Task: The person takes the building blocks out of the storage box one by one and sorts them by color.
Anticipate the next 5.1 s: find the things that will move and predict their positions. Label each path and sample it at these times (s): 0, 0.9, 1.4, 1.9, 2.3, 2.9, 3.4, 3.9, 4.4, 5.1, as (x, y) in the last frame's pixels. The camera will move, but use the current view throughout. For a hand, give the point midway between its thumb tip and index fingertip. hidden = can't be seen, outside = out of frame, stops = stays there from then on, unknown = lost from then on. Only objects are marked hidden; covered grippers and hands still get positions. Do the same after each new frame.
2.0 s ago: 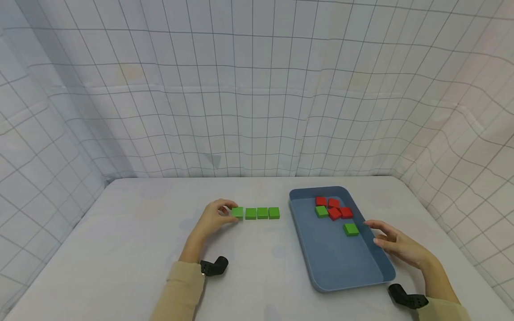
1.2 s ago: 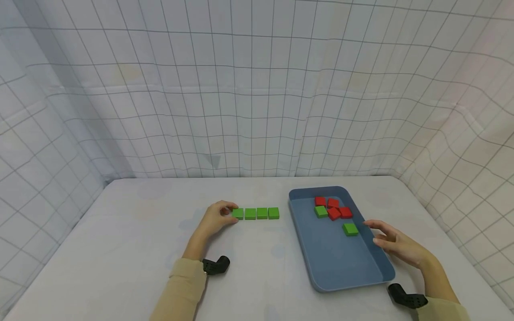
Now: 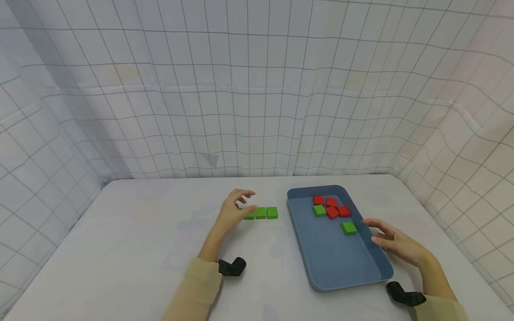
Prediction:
left hand: (248, 200) (301, 201) (320, 205) (333, 211) (339, 220) (341, 225) stops

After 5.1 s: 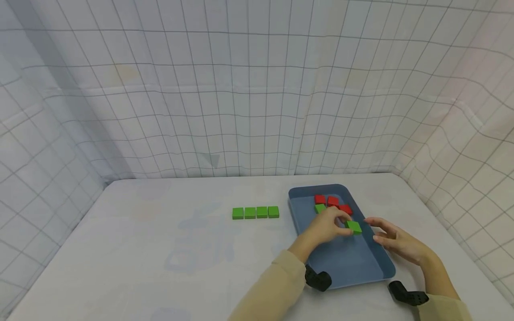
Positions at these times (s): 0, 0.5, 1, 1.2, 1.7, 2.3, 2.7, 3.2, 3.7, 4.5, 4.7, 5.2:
green square block: (354, 227) (336, 224) (313, 218) (301, 215) (275, 212) (242, 209) (227, 211) stops
left hand: (344, 227) (325, 224) (302, 218) (291, 216) (264, 212) (232, 209) (217, 210) (215, 212) (216, 213) (227, 198) (243, 196) (276, 192)

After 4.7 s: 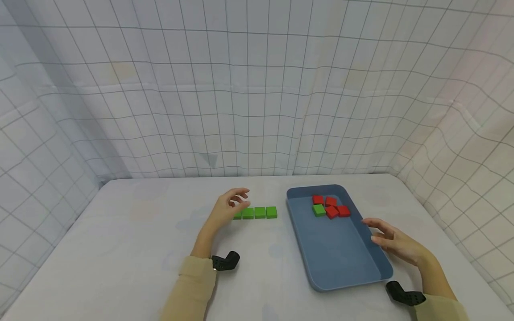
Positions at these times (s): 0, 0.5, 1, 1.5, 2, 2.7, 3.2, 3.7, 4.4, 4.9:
left hand: (241, 197) (274, 193) (293, 195) (309, 200) (316, 204) (313, 206) (313, 208) (318, 212) (319, 208) (306, 205)

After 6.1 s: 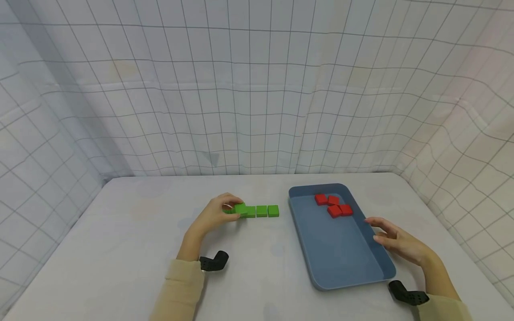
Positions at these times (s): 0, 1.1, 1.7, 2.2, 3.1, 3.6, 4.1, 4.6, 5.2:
green square block: (241, 210) (211, 213) stops
left hand: (234, 209) (203, 213) (205, 213) (212, 200) (292, 198) (312, 199) (322, 200) (328, 207) (330, 211)

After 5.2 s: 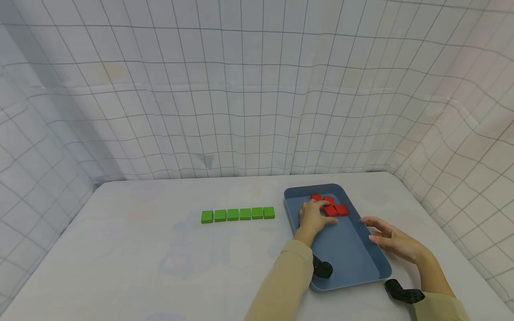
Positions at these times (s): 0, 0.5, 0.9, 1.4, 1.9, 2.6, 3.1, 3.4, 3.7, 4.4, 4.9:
red square block: (330, 210) (330, 210) (330, 211) (333, 210) (335, 203) (330, 200) (304, 211) (291, 219) (282, 234) (274, 245) (273, 246)
left hand: (325, 211) (323, 212) (322, 212) (325, 209) (328, 203) (321, 202) (296, 214) (282, 223) (274, 236) (266, 247) (264, 249)

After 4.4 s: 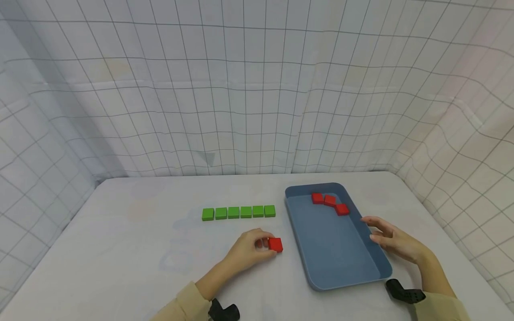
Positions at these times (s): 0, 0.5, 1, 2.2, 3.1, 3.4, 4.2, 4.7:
left hand: (267, 247) (265, 248) (266, 247) (314, 206) (330, 205) (334, 208) (336, 214) (339, 219)

